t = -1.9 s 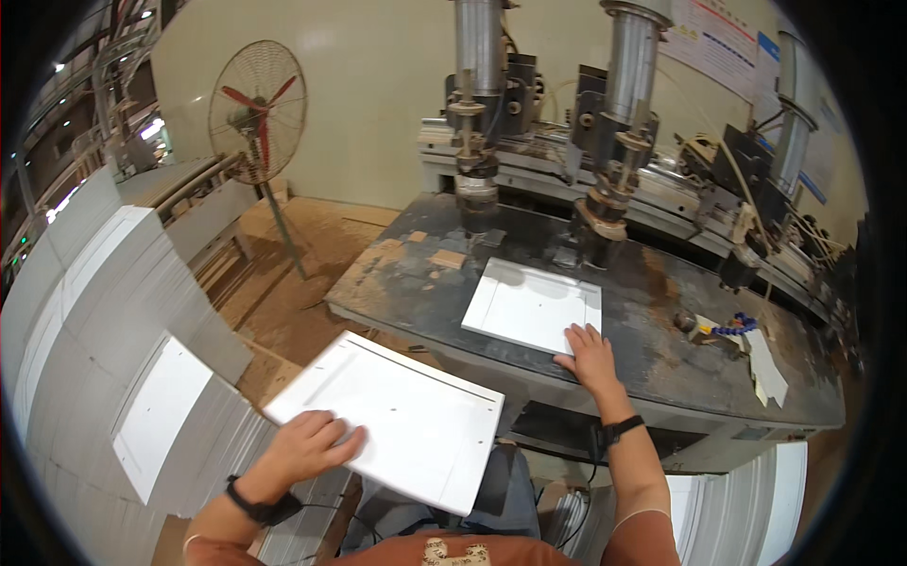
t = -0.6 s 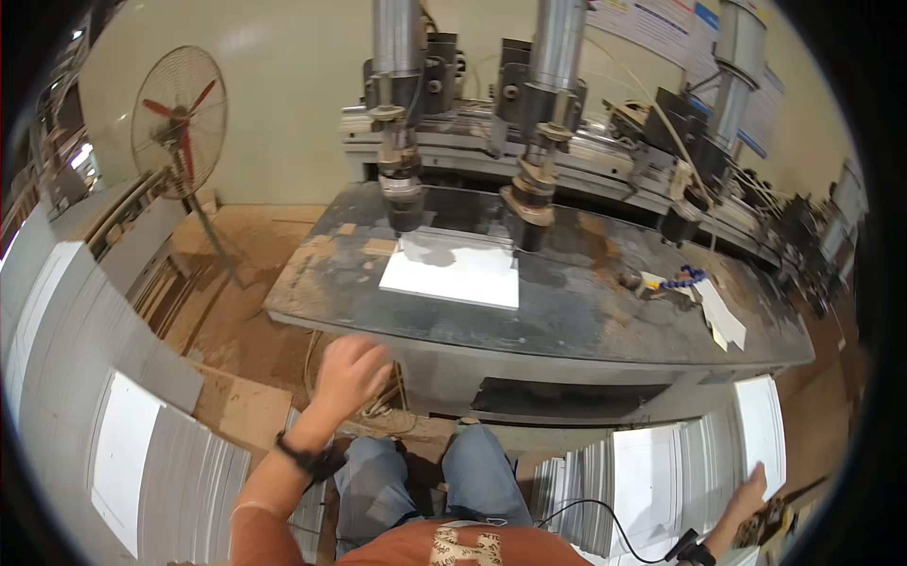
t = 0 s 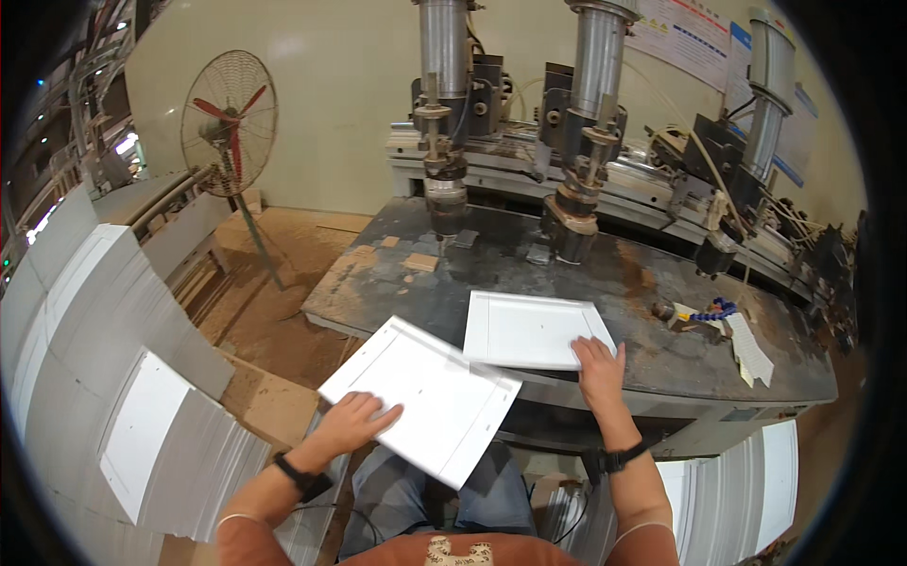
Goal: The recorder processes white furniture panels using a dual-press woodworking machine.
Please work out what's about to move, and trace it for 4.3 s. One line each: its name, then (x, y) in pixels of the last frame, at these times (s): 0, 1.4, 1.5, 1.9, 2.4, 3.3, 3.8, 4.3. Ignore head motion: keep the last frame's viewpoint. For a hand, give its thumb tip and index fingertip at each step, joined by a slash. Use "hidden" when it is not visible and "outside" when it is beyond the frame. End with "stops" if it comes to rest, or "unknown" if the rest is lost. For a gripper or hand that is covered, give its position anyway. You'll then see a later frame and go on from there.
white furniture panel: (422, 398) (137, 419) (137, 419) (137, 419) (137, 419) hidden hidden hidden
white furniture panel: (536, 331) (490, 288) (490, 288) (496, 311) (254, 409) (129, 421) stops
white furniture panel: (778, 481) (778, 481) (775, 477) (626, 366) (493, 285) (472, 295) (483, 288) (395, 416)
white furniture panel: hidden hidden hidden (760, 470) (760, 470) (760, 470) (718, 426) (510, 302)
left hand: (379, 422)/(400, 407) (312, 412)/(302, 392) (413, 374)/(413, 355) (495, 364)/(485, 329) (216, 462)/(223, 444) (176, 454)/(149, 430) (482, 328)/(472, 304) (353, 440)/(373, 426)
right hand: (582, 365)/(576, 347) (773, 516)/(786, 506) (762, 524)/(771, 515) (674, 437)/(669, 413) (523, 327)/(530, 308) unknown

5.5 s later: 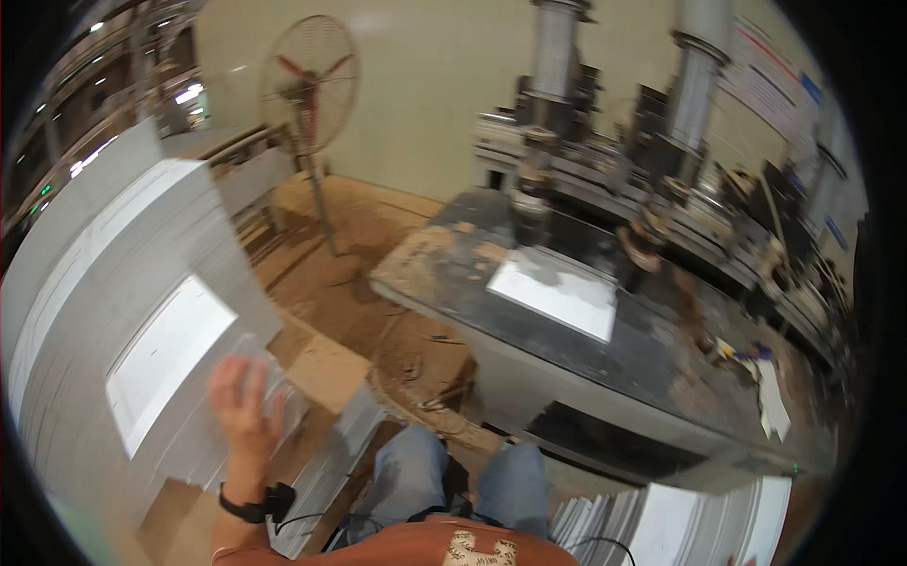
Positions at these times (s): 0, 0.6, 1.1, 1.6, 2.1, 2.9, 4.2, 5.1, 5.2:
white furniture panel: (554, 291) (545, 311) (384, 400) (155, 366) (163, 351) (163, 351) hidden hidden hidden
white furniture panel: (768, 519) (641, 359) (555, 287) (554, 292) (554, 292) (504, 376) (162, 347) stops
white furniture panel: hidden (771, 501) (771, 501) (771, 501) (771, 501) (617, 329) (558, 286) (470, 399) (427, 394)
white furniture panel: hidden hidden hidden hidden hidden (762, 532) (762, 532) (587, 309) (577, 298)
left hand: (281, 393)/(266, 362) (542, 369)/(541, 336) (326, 441)/(346, 434) (171, 418)/(152, 388) (255, 390)/(243, 363) (454, 402)/(479, 388) (269, 395)/(265, 377) (410, 411)/(435, 404) (361, 423)/(386, 418)

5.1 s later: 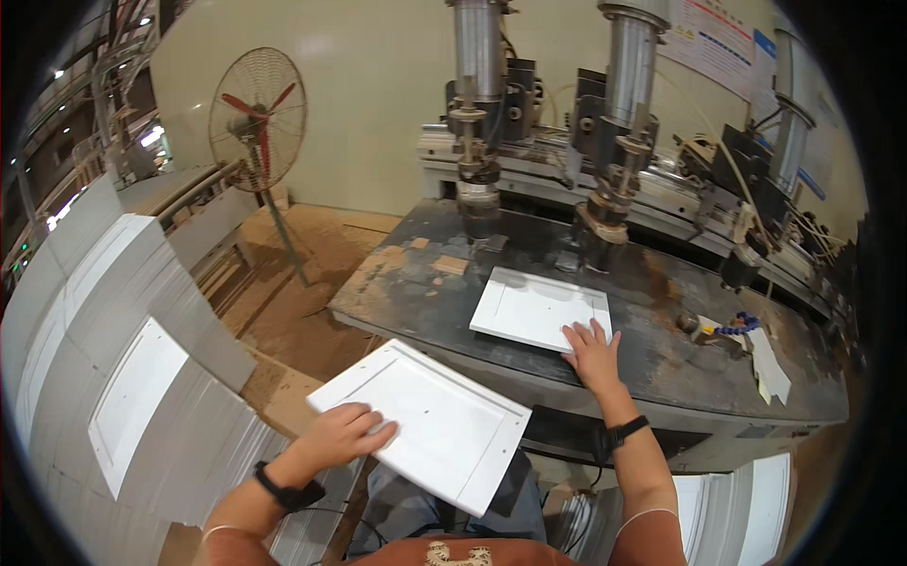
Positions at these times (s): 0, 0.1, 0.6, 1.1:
white furniture panel: (422, 420) (370, 421) (127, 405) (130, 386)
white furniture panel: (543, 310) (532, 298) (501, 298) (498, 301)
left hand: (376, 435)/(398, 426) (325, 452)/(346, 446) (130, 451)/(119, 423) (204, 425)/(182, 406)
right hand: (572, 354)/(572, 332) (552, 346)/(559, 323) (552, 326)/(558, 296) unknown

